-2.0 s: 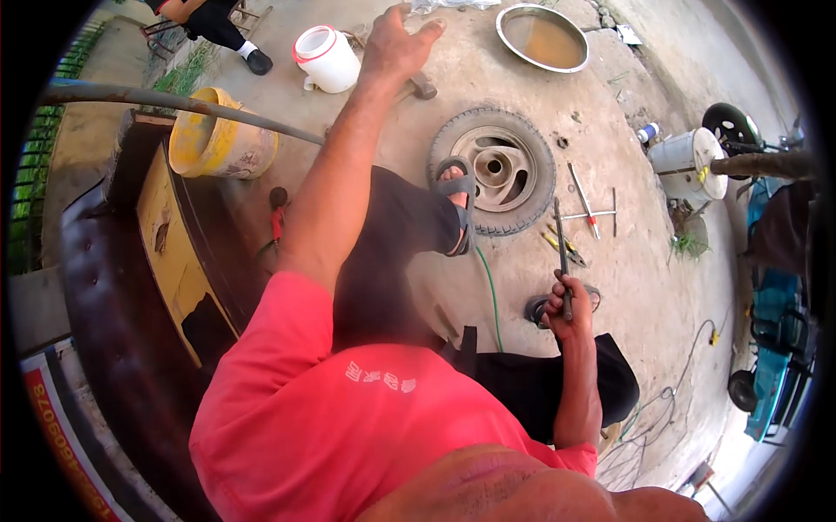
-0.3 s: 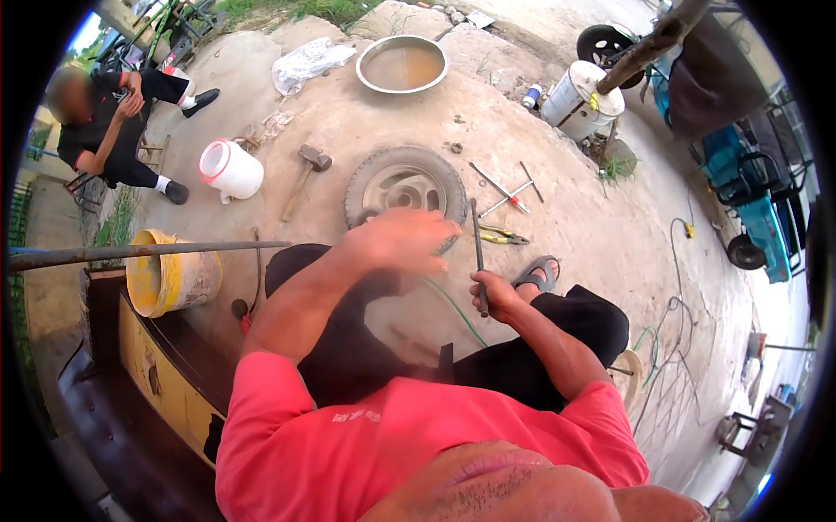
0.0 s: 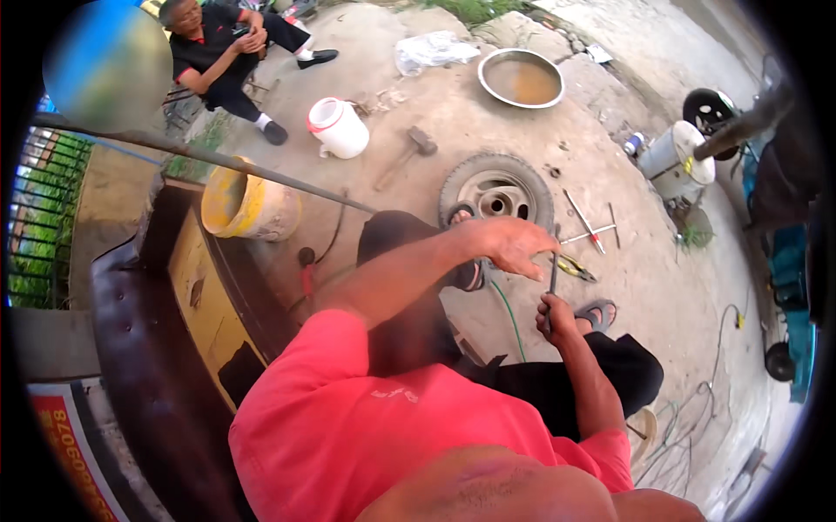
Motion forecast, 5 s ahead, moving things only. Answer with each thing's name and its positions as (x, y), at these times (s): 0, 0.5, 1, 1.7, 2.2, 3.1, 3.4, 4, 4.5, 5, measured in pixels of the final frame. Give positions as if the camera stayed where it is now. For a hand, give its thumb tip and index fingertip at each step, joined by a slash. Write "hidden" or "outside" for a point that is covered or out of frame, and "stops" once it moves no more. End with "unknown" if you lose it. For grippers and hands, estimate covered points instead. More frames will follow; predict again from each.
dark metal tire lever: (554, 277) (561, 298) (556, 306) (555, 301) stops
left hand: (529, 266)/(546, 239) (540, 264)/(556, 235) (555, 276)/(573, 248) (554, 278)/(570, 253) (549, 278)/(567, 256) (545, 275)/(562, 253) (546, 276)/(562, 256) (544, 279)/(562, 255) (547, 282)/(565, 257) (543, 279)/(556, 260)
right hand: (545, 295)/(546, 299) (554, 313)/(556, 319) (550, 315)/(546, 323) (552, 308)/(548, 320) (550, 308)/(548, 318) (550, 307)/(549, 317) (549, 305)/(548, 317) (542, 302)/(538, 317) (543, 307)/(544, 320) (545, 307)/(546, 316)

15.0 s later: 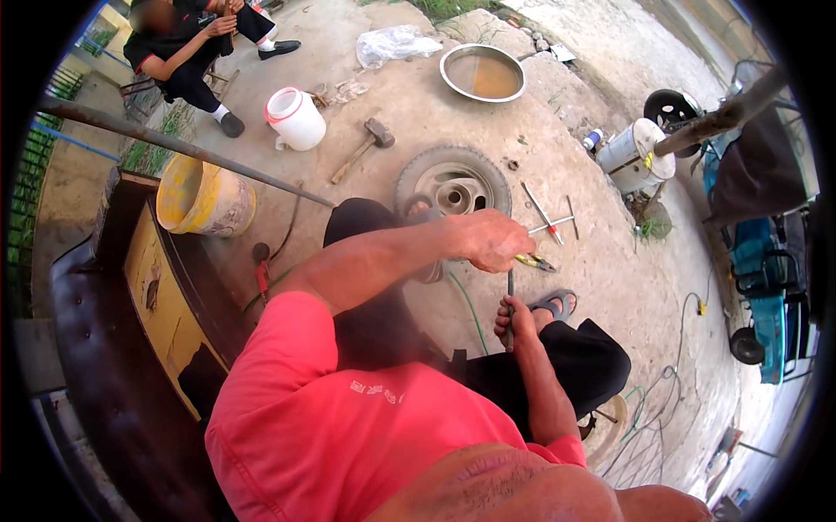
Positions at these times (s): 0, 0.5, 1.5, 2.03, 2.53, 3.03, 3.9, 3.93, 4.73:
right hand: (504, 295)/(506, 304) (503, 297)/(506, 306) (500, 299)/(502, 307) (500, 300)/(503, 311) (492, 299)/(489, 313) stops

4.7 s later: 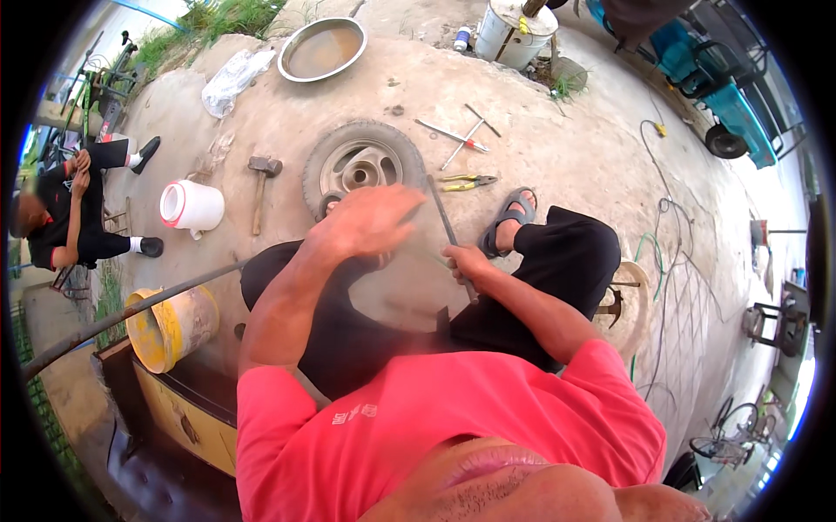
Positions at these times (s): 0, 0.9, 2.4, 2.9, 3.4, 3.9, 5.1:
left hand: (407, 224)/(417, 198) (405, 226)/(416, 200) (408, 228)/(419, 201) (393, 210)/(400, 181) (201, 140)/(203, 137) (338, 180)/(335, 171) (187, 146)/(186, 143)

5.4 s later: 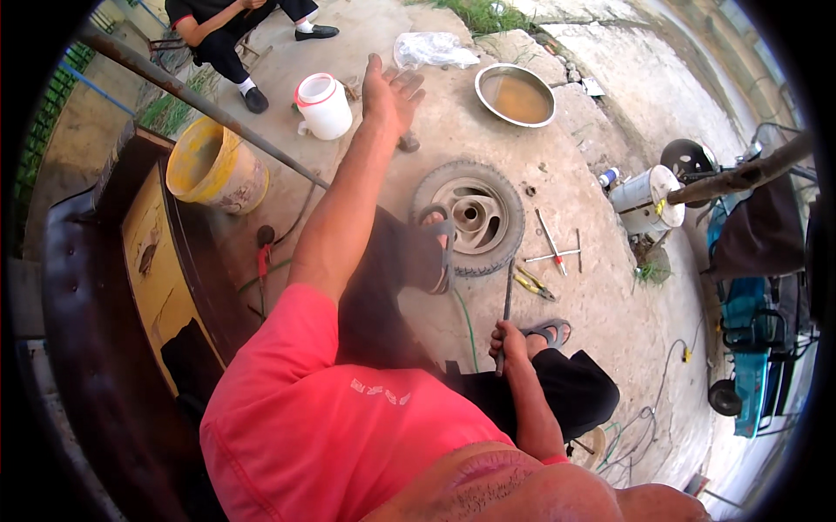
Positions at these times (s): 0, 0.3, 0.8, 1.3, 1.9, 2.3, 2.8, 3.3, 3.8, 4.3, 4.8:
left hand: (374, 59)/(397, 72) (356, 60)/(393, 63) unknown

